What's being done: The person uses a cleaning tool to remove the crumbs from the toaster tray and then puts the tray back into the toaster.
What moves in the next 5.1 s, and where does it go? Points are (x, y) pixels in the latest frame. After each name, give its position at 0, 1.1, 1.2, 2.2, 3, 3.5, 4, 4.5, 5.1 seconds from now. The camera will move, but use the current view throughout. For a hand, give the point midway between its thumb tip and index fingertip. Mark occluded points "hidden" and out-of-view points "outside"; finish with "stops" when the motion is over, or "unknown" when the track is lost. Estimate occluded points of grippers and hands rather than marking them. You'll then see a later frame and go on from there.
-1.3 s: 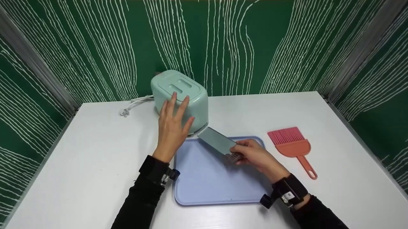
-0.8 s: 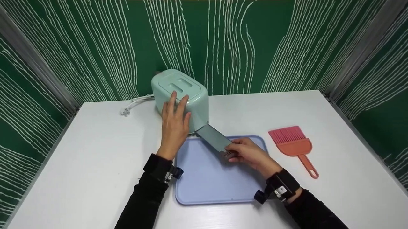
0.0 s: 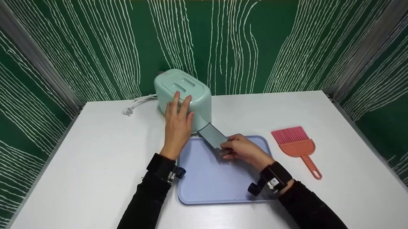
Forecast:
grey metal toaster crumb tray: (215, 139) (214, 137) (215, 137) (214, 137) (209, 132) (207, 130) stops
right hand: (230, 143) (228, 140) (229, 141) (229, 145) (223, 139) (220, 134) stops

